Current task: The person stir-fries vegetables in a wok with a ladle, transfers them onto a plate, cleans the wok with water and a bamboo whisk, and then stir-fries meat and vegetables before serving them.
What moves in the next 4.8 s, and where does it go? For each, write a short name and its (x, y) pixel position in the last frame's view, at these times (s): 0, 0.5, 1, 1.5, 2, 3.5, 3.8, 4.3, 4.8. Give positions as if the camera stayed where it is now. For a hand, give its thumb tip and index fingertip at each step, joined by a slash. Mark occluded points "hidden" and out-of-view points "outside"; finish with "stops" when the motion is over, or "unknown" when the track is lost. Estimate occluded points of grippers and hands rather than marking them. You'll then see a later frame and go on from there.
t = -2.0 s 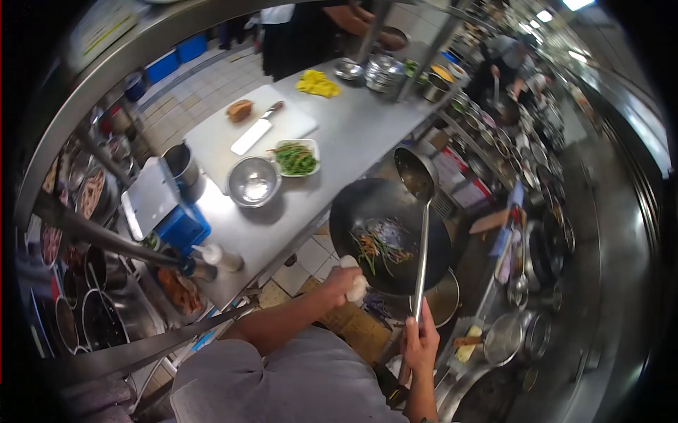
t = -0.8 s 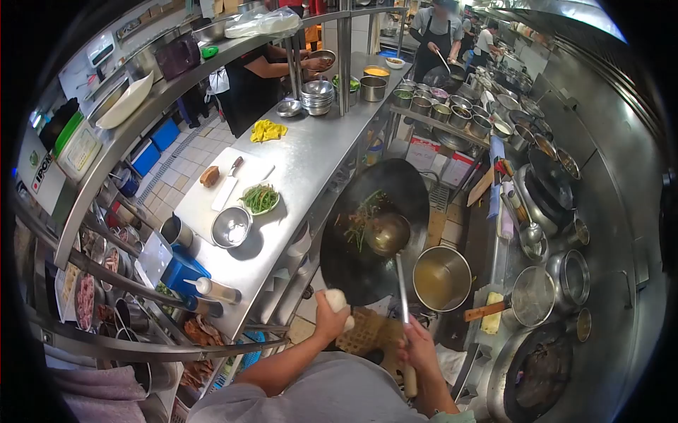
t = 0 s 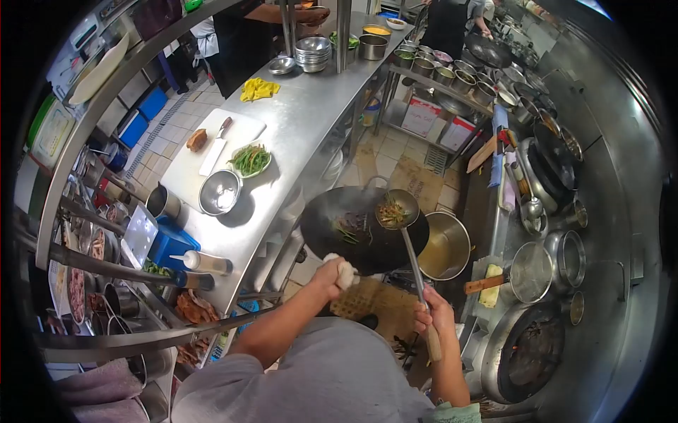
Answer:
black wok: (363, 229) (366, 217) (366, 242) (380, 212) (370, 250) (342, 229) (321, 214) (301, 199) (277, 204)
long steel ladle with wooden grip: (409, 249) (395, 236) (373, 261) (381, 245) (363, 266) (344, 252) (327, 229) (256, 171) (255, 169)
white cloth: (343, 273) (327, 282) (316, 282) (328, 266) (313, 282) (318, 259) (314, 251) (321, 247) (312, 249)
stir-fried green vegetables: (390, 214) (364, 195) (351, 223) (366, 204) (337, 225) (323, 215) (309, 193) (253, 148) (251, 156)
left hand: (345, 260)/(346, 260) (335, 284)/(314, 268) (323, 272)/(323, 271) (335, 273)/(315, 255) (320, 275)/(319, 275) (324, 255)/(311, 253) (316, 245)/(305, 248) (323, 241)/(317, 244) (313, 241)/(300, 249)
right hand: (428, 291)/(422, 282) (398, 276)/(397, 265) (399, 293)/(392, 292) (391, 284)/(388, 275) (392, 303)/(382, 301) (378, 292)/(367, 288) (369, 275)/(349, 269) (273, 202)/(279, 189) (278, 210)/(281, 191)

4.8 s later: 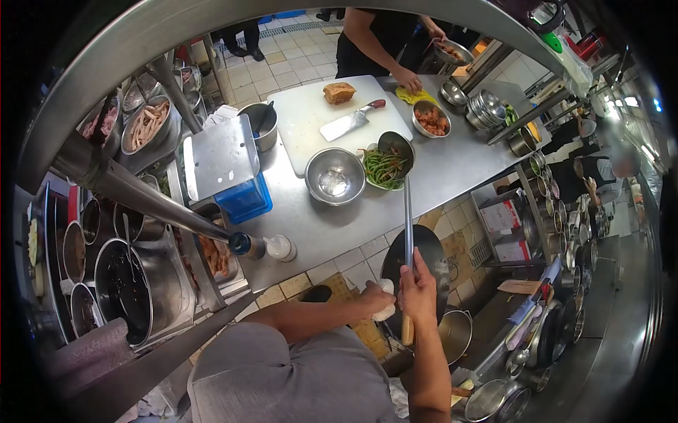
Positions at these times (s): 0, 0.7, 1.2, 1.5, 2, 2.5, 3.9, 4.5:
black wok: (417, 273) (424, 277) (448, 301) (478, 354) outside outside stops
long steel ladle with wooden grip: (408, 206) (415, 204) (470, 256) (558, 387) outside outside outside outside
white cloth: (385, 299) (387, 304) (401, 327) (436, 364) outside outside (446, 415) (449, 399)
left hand: (394, 298)/(370, 287) (397, 302)/(373, 289) (412, 328)/(397, 311) (442, 372)/(443, 354) outside outside outside/(448, 413) (447, 407)/(450, 397)
right hand: (404, 267)/(415, 248) (407, 276)/(422, 254) (460, 318)/(453, 302) outside/(516, 417) outside outside outside outside

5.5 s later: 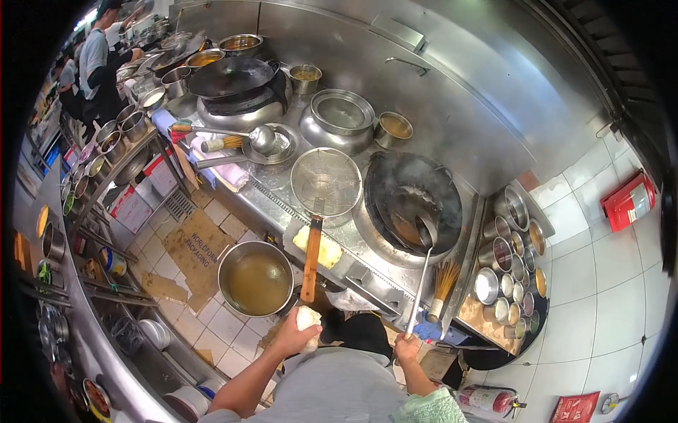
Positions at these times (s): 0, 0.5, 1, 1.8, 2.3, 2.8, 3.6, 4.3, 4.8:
long steel ladle with wooden grip: (426, 264) (400, 166) (358, 116) (446, 219) (436, 250) (435, 241) (432, 237) (431, 217) (354, 194)
white cloth: (308, 325) (283, 314) (278, 334) (320, 304) (404, 265) (407, 260) (403, 251) (401, 284) (348, 281)
bamboo whisk: (443, 286) (443, 286) (443, 286) (443, 286) (443, 286) (439, 286) (467, 235) (432, 194) (421, 195)
left hand: (318, 328)/(306, 315) (295, 311)/(279, 301) (284, 324)/(269, 318) (312, 305)/(325, 292) (394, 251)/(414, 256) (397, 244)/(419, 253) (392, 234)/(415, 243) (395, 296)/(406, 271) (341, 293)/(348, 268)
right hand: (399, 334)/(398, 340) (383, 230)/(385, 224) (353, 125)/(360, 129) (438, 245)/(446, 256) (428, 282)/(431, 288) (429, 307)/(446, 299) (477, 264)/(479, 254) (466, 210)/(465, 205) (441, 209)/(442, 208)

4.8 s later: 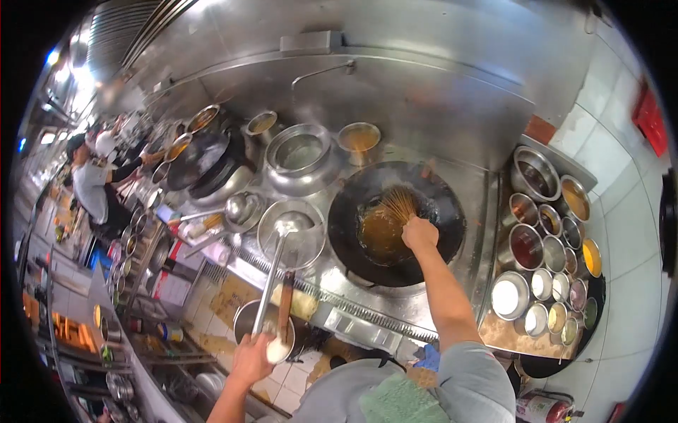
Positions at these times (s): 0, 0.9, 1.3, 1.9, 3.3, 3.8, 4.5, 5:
black wok: (396, 223) (396, 223) (396, 223) (396, 223) (380, 242) (372, 251) (389, 247) (403, 239)
long steel ladle with wooden grip: (276, 259) (289, 271) (297, 271) (302, 263) (294, 277) stops
white cloth: (276, 348) (311, 327) (313, 325) (337, 299) (330, 294) (319, 301) (332, 294) (347, 292)
bamboo whisk: (403, 207) (366, 251) (407, 208) (476, 200) (456, 308) (370, 297) (389, 304) (391, 252)
left hand: (272, 359)/(272, 337) (321, 327)/(311, 314) (320, 322)/(311, 313) (326, 281)/(340, 288) (339, 293)/(321, 283) (326, 303)/(309, 293) (341, 303)/(320, 286) (357, 308)/(334, 283)
right hand: (410, 228)/(415, 224) (382, 269)/(384, 256) (414, 231)/(419, 225) (502, 211)/(502, 208) (446, 353)/(460, 340) (376, 343)/(390, 326) (394, 345)/(408, 328) (400, 292)/(413, 273)

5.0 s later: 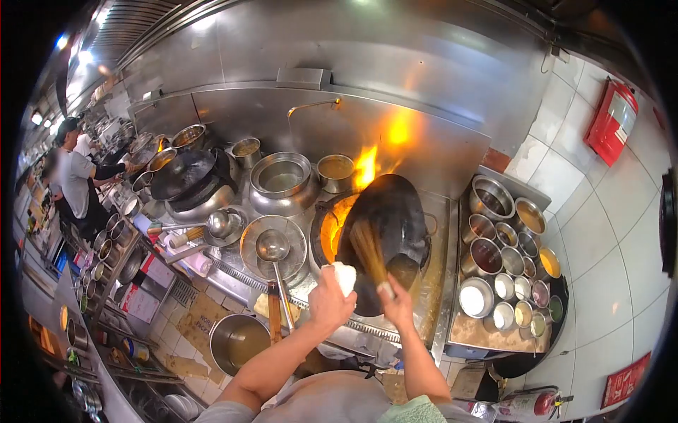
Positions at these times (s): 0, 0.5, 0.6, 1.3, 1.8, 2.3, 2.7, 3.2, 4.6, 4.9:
black wok: (382, 243) (384, 238) (375, 241) (366, 243) stops
long steel ladle with wooden grip: (280, 280) (280, 280) (280, 280) (280, 280) (280, 280) (280, 280) (280, 280) (280, 280) (300, 269) (333, 292)
white cloth: (343, 278) (342, 272) (330, 271) (343, 287) (344, 285) (343, 286) (343, 286) (322, 312) (269, 368) (294, 344)
bamboo whisk: (371, 257) (369, 271) (368, 300) (414, 158) (433, 194) (382, 263) (383, 222) (426, 305) stops
left hand: (351, 293)/(333, 269) (348, 282)/(331, 257) (336, 278)/(318, 261) (347, 283)/(329, 286) (347, 283)/(330, 285) (347, 282)/(330, 284) (347, 282)/(330, 283) (326, 312)/(310, 310) (271, 367)/(261, 356) (296, 343)/(287, 331)
right hand: (382, 287)/(392, 273) (381, 284)/(372, 282) (383, 309)/(375, 305) (414, 177)/(417, 173) (432, 207)/(438, 198) (390, 263)/(391, 258) (381, 234)/(390, 236) (442, 244)/(442, 240) (318, 330)/(324, 325) (347, 363)/(352, 359)

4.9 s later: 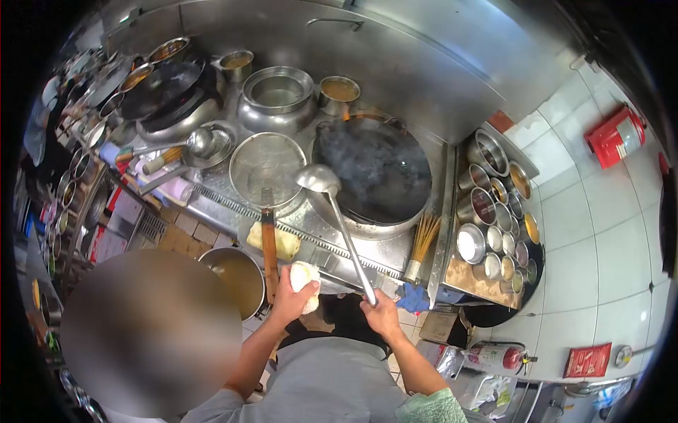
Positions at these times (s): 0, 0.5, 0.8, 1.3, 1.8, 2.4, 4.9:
long steel ladle with wooden grip: (341, 222) (367, 235) (410, 220) (475, 232) (486, 235) (497, 213) (442, 229)
white cloth: (304, 282) (315, 246) (306, 247) stops
left hand: (315, 282)/(301, 269) (316, 260)/(311, 237) (313, 259)/(302, 231) (431, 270)/(412, 266) (425, 271)/(410, 266) (438, 282)/(417, 285) (192, 392)/(200, 394)
right hand: (363, 303)/(368, 298) (366, 317)/(370, 312) (402, 302)/(404, 294) (458, 285)/(460, 280) (471, 280)/(474, 277) (481, 250)/(483, 246) (428, 246)/(426, 243)

